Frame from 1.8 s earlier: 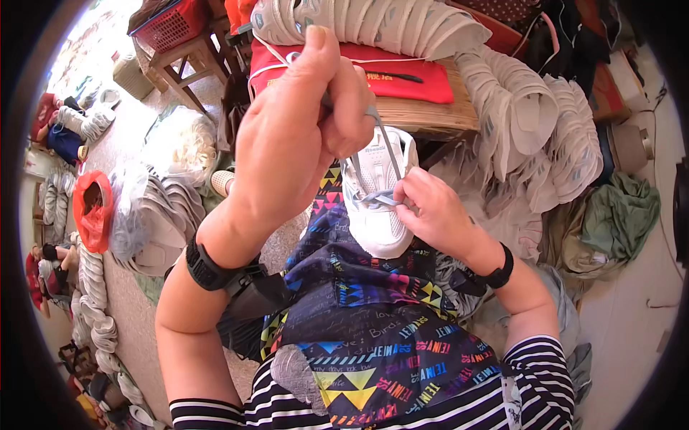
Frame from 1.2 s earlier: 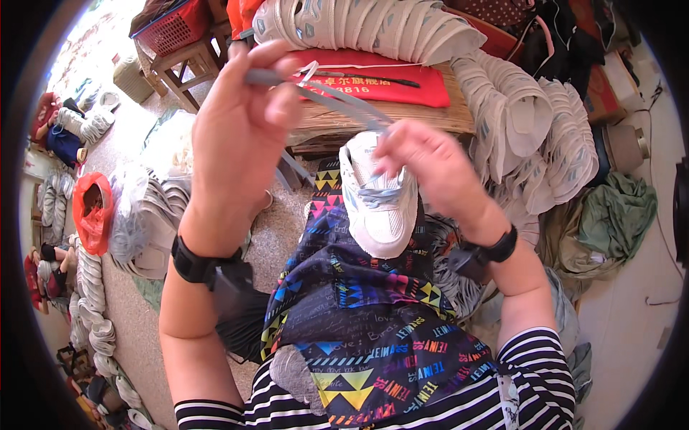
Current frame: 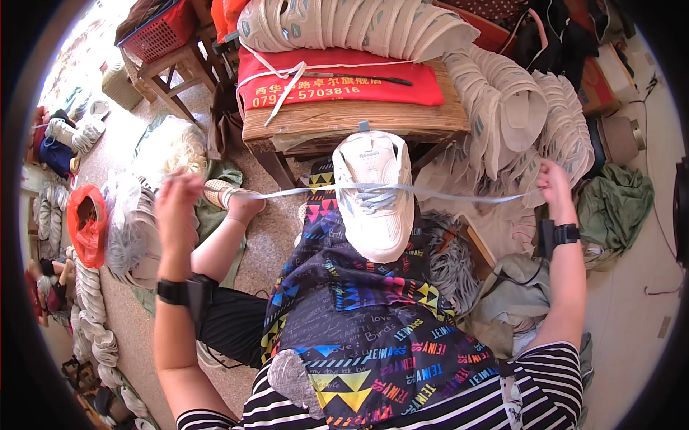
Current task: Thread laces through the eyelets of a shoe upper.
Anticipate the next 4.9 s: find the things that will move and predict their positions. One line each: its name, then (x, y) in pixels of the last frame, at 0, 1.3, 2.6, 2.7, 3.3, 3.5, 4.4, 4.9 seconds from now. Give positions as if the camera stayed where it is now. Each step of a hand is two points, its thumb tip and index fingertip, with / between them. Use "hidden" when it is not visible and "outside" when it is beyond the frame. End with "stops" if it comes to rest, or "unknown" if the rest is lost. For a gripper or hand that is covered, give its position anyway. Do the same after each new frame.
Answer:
left hand: (180, 178)/(184, 167) (343, 193)/(346, 203) (353, 193)/(348, 191) (355, 189)/(350, 188) (331, 157)/(336, 161) (340, 183)/(343, 184) (363, 167)/(364, 164) (385, 173)/(385, 172)
right hand: (545, 159)/(544, 160) (423, 209)/(433, 200) (394, 209)/(399, 191) (394, 209)/(399, 193) (429, 187)/(428, 187) (453, 181)/(453, 186) (430, 183)/(425, 181) (404, 187)/(409, 185)

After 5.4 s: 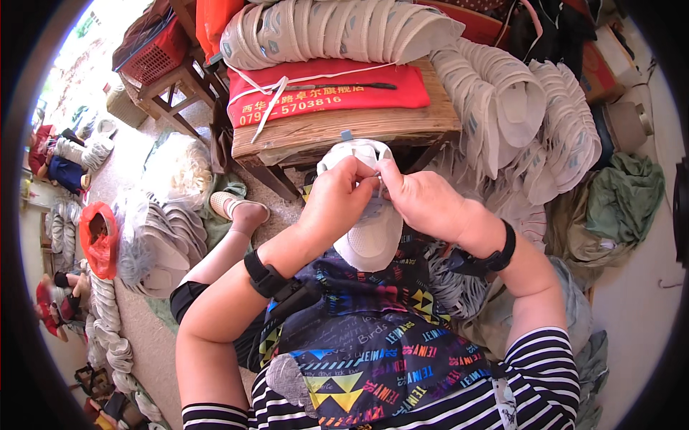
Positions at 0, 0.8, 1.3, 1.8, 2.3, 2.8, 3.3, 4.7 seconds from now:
grey-blue shoelace: (377, 200) (374, 199) (365, 203) (358, 201) (355, 201) (357, 199) (344, 199) (350, 209)
white shoe upper: (368, 206) (365, 205) (363, 210) (362, 208) (361, 205) (361, 207) (347, 209) (360, 211)
left hand: (372, 182)/(368, 178) (358, 194)/(360, 187) (340, 193)/(340, 187) (336, 191)/(335, 187) (337, 193)/(336, 192) (344, 191)/(342, 193) (334, 189)/(333, 189) (339, 195)/(335, 193)
right hand: (394, 196)/(380, 163) (386, 184)/(384, 177) (367, 171)/(362, 164) (370, 176)/(369, 170) (363, 175)/(363, 170) (359, 177)/(361, 171) (346, 181)/(342, 170) (282, 145)/(273, 143)

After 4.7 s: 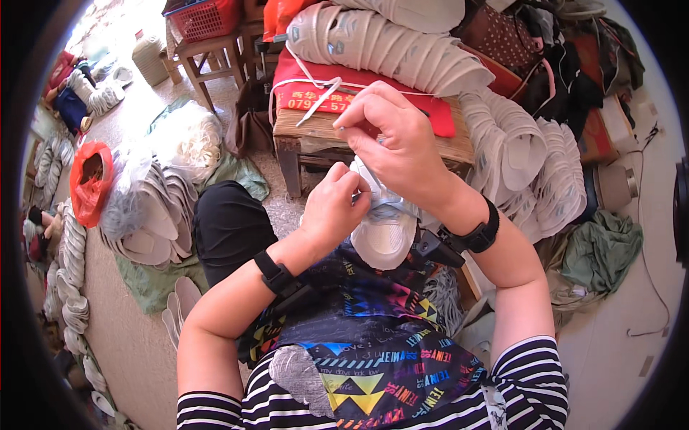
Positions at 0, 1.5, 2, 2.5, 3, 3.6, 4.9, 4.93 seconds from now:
grey-blue shoelace: (383, 204) (392, 206) (393, 207) (397, 206) (388, 208) stops
left hand: (365, 194)/(362, 191) (377, 187)/(371, 185) (384, 187)/(380, 184) (389, 190)/(385, 187) (354, 212)/(351, 204) (342, 203)/(340, 197) (341, 163)/(342, 160) (334, 159)/(335, 156)
right hand: (351, 130)/(348, 125) (408, 201)/(410, 192) (411, 197)/(414, 187) (407, 193)/(413, 188) (431, 192)/(438, 185) (477, 171)/(481, 170) (419, 216)/(423, 217) (420, 215)/(424, 217)

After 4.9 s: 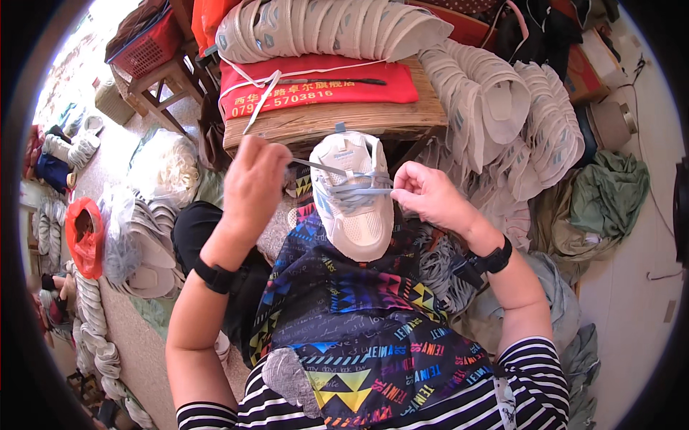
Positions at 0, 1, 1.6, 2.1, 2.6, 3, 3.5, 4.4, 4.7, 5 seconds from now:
left hand: (284, 158)/(284, 155) (324, 185)/(321, 177) (334, 190)/(332, 187) (339, 190)/(336, 188) (340, 178)/(334, 176) (334, 181)/(331, 161) (322, 183)/(320, 178) (280, 190)/(282, 187) (233, 159)/(242, 151) (173, 186)/(176, 174)
right hand: (395, 195)/(401, 196) (366, 180)/(369, 170) (366, 174)/(359, 168) (370, 184)/(362, 170) (396, 160)/(394, 156) (382, 171)/(379, 154) (374, 177)/(375, 169) (403, 169)/(404, 168) (455, 137)/(449, 138) (512, 151)/(508, 144)

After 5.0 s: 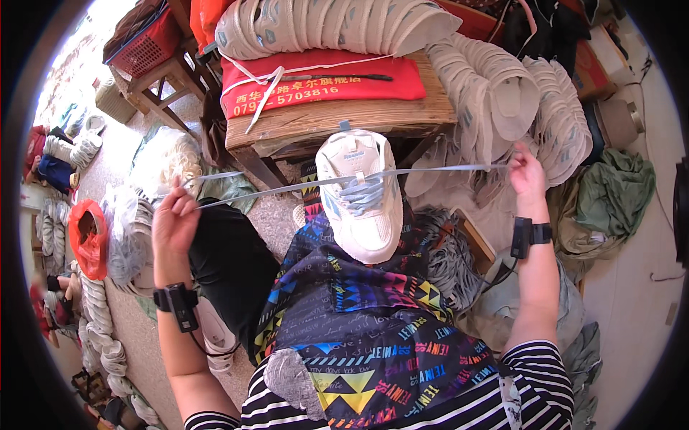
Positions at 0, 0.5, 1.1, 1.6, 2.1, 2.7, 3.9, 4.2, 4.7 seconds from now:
grey-blue shoelace: (362, 191) (361, 192) (362, 192) (361, 194) (361, 195) (352, 196) (343, 190) (357, 191) (360, 185)
left hand: (175, 187)/(178, 175) (245, 178)/(240, 146) (326, 185)/(331, 196) (327, 187)/(322, 200) (330, 184)/(327, 175) (343, 103)/(347, 112) (336, 83)/(375, 113) (238, 96)/(259, 96) (175, 162)/(180, 158)
right hand: (519, 147)/(515, 140) (424, 160)/(418, 154) (395, 175)/(399, 174) (393, 180)/(393, 176) (391, 183)/(388, 172) (349, 163)/(349, 171) (348, 189)/(343, 157) (381, 120)/(365, 114) (478, 100)/(472, 93)

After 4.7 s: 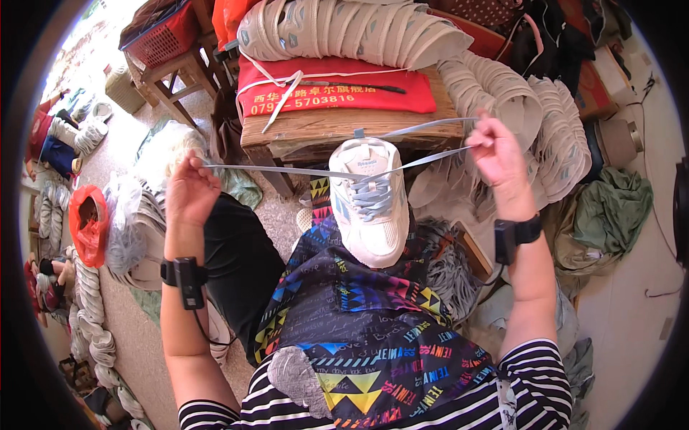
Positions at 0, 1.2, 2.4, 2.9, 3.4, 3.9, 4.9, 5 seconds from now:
left hand: (187, 154)/(192, 150) (337, 185)/(344, 197) (345, 184)/(341, 180) (379, 171)/(379, 169) (329, 112)/(346, 115) (300, 169)/(306, 157) (340, 182)/(344, 165) (334, 183)/(341, 168)
right hand: (486, 117)/(481, 110) (398, 175)/(400, 176) (388, 184)/(391, 174) (377, 141)/(381, 147) (377, 134)/(360, 134) (406, 161)/(406, 164) (402, 169)/(402, 159) (400, 169)/(397, 156)

